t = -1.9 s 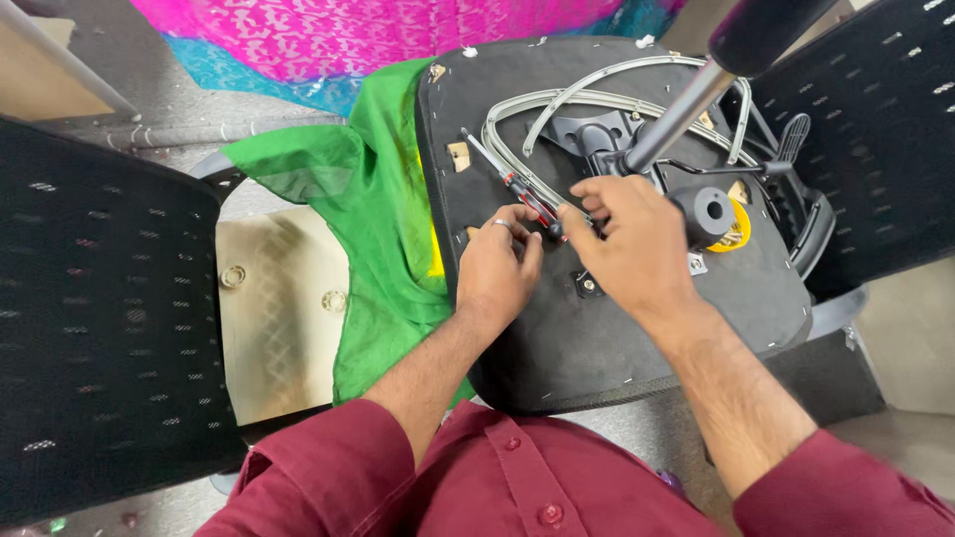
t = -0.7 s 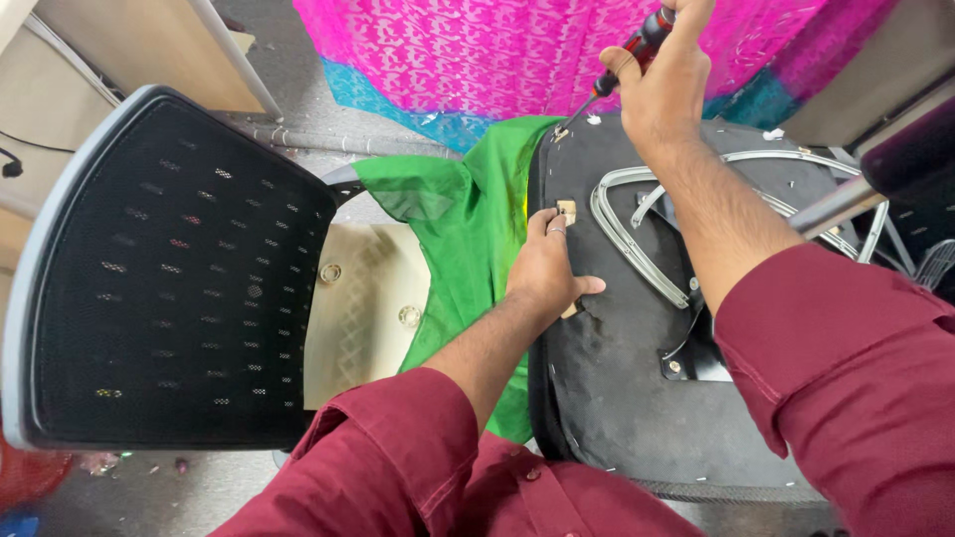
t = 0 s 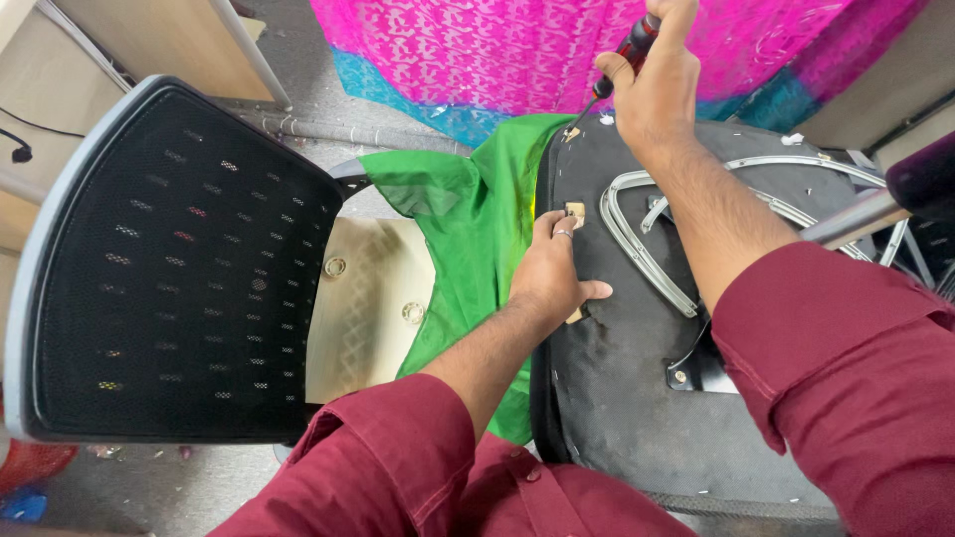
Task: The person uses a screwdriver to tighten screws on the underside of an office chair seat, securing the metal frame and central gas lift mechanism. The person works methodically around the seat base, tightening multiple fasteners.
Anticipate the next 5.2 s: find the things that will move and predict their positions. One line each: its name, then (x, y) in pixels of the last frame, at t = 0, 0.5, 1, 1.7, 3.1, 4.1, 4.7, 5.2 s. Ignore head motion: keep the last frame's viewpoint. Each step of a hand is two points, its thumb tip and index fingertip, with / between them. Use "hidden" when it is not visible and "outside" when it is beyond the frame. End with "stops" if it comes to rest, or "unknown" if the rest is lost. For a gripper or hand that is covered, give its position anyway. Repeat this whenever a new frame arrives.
right hand: (604, 60)/(653, 9) (613, 44)/outside (613, 48)/(638, 21) (612, 36)/(635, 10) (606, 51)/(621, 30) (604, 49)/(623, 15) (610, 39)/(629, 14) (613, 42)/(624, 13)

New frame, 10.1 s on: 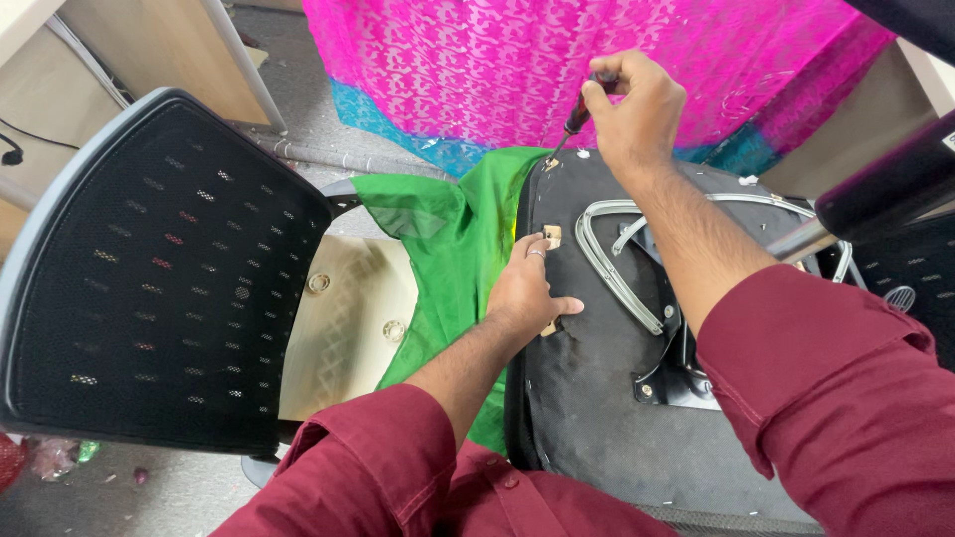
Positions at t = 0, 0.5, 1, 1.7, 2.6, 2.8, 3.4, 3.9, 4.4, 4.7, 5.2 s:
red and black screwdriver: (579, 112) (581, 110) (576, 114) (579, 115) (600, 126) (626, 151) (614, 205) (613, 201) (624, 205) (629, 202) (617, 196)
left hand: (577, 311)/(549, 243) (577, 311)/(549, 243) (577, 311)/(548, 243) (578, 310)/(548, 243) (578, 315)/(549, 247) (577, 314)/(544, 241) (534, 182)/(517, 146) (541, 170)/(540, 166) (545, 164)/(524, 163) (542, 167)/(539, 162) (542, 162)/(529, 161)
right hand: (587, 84)/(602, 62) (592, 80)/(606, 57) (582, 84)/(595, 68) (584, 85)/(601, 74) (614, 93)/(633, 79) (643, 119)/(667, 107) (612, 196)/(630, 181) (608, 205)/(627, 187) (621, 205)/(643, 191) (619, 205)/(641, 187) (609, 206)/(627, 182)

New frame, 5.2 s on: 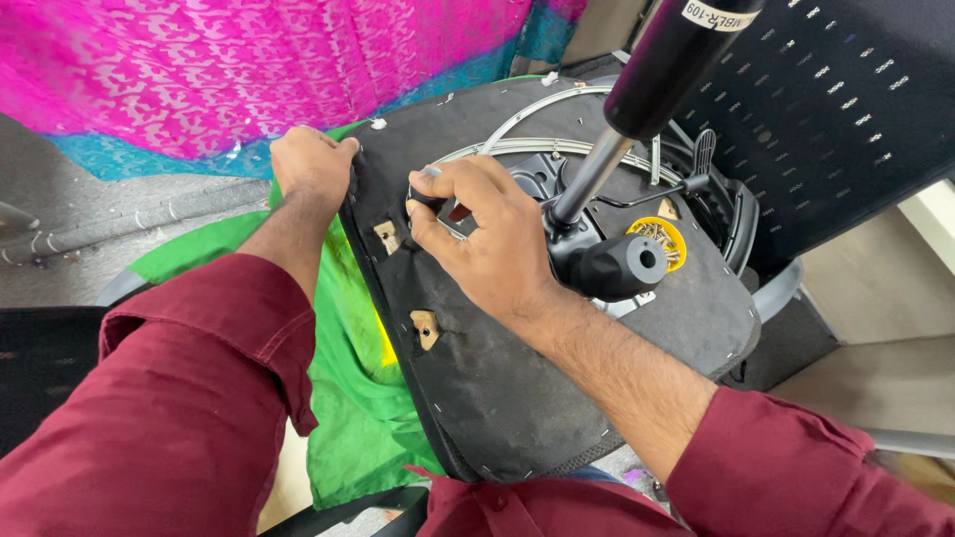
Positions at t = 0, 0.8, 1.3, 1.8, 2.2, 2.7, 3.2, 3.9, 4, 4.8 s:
left hand: (353, 147)/(339, 150) (353, 148)/(334, 138) (351, 149)/(330, 140) (354, 150)/(330, 138) (353, 149)/(346, 142) (363, 154)/(356, 149) (367, 156)/(342, 134) (348, 148)/(349, 137) (350, 145)/(346, 139) (350, 149)/(337, 129)
right hand: (419, 210)/(421, 179) (416, 199)/(427, 175) (411, 202)/(418, 175) (412, 201)/(419, 173) (409, 204)/(415, 175) (400, 214)/(403, 188) (404, 206)/(413, 181) (407, 204)/(413, 179) (408, 204)/(415, 179) (421, 195)/(434, 172)

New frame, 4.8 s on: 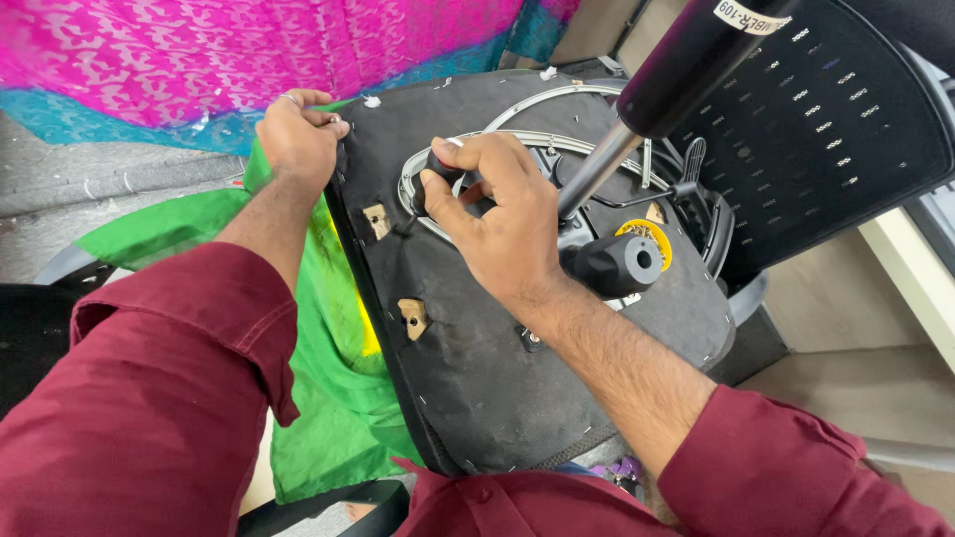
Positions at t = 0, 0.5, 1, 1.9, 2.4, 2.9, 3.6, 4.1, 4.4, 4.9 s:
red and black screwdriver: (439, 172) (435, 170) (432, 174) (429, 173) (424, 180) (432, 197) (561, 287) (571, 274) (584, 270) (617, 298)
small metal screw: hidden (334, 121) (331, 121) (325, 119) hidden hidden hidden (528, 258) (551, 262) (586, 293)
left hand: (341, 129)/(329, 106) (349, 128)/(340, 104) (347, 126)/(319, 109) (350, 123)/(334, 112) (340, 113)/(329, 114) (368, 192)/(374, 197) (450, 258)/(454, 242) (518, 254)/(521, 254) (551, 260)/(553, 259) (580, 291)/(579, 288)
right hand: (429, 179)/(446, 156) (425, 178)/(443, 153) (425, 182)/(442, 159) (419, 181)/(437, 160) (419, 189)/(433, 166) (423, 212)/(444, 179) (608, 208)/(607, 194) (535, 281)/(539, 262) (563, 281)/(570, 267) (589, 312)/(594, 295)

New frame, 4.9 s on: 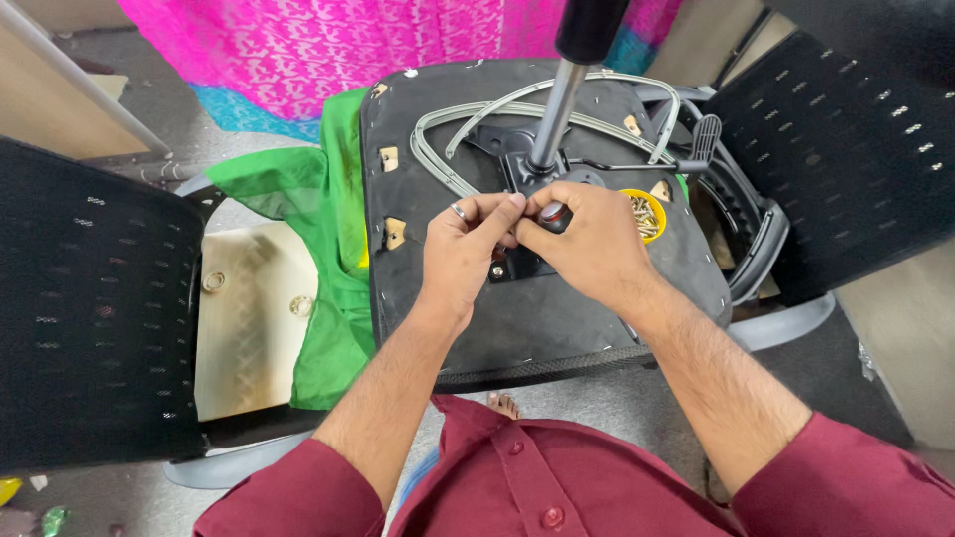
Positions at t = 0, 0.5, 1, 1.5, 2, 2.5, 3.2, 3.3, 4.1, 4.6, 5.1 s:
red and black screwdriver: (554, 218) (611, 258) (718, 315) (685, 221) (676, 218) (682, 205) (665, 218) (660, 223) (647, 227) (678, 210) (670, 225)
small metal screw: (524, 209) (573, 244) (659, 229) (659, 223) (652, 223) hidden hidden hidden hidden hidden hidden
left hand: (514, 202)/(522, 208) (564, 236)/(568, 239) (581, 239)/(536, 220) (569, 263)/(533, 242) (559, 268)/(531, 249) (577, 280)/(527, 248) (515, 276)/(506, 268) (498, 274)/(496, 267) (507, 289)/(502, 275) (545, 289)/(541, 277) (591, 275)/(584, 266)
right hand: (521, 225)/(534, 216) (571, 259)/(580, 253) (660, 238)/(663, 231) (666, 230)/(668, 220) (657, 229)/(656, 217) (642, 183)/(637, 187) (629, 200)/(650, 198) (626, 204)/(651, 202) (637, 233)/(669, 165) (670, 201)/(719, 144) (653, 222)/(685, 171)

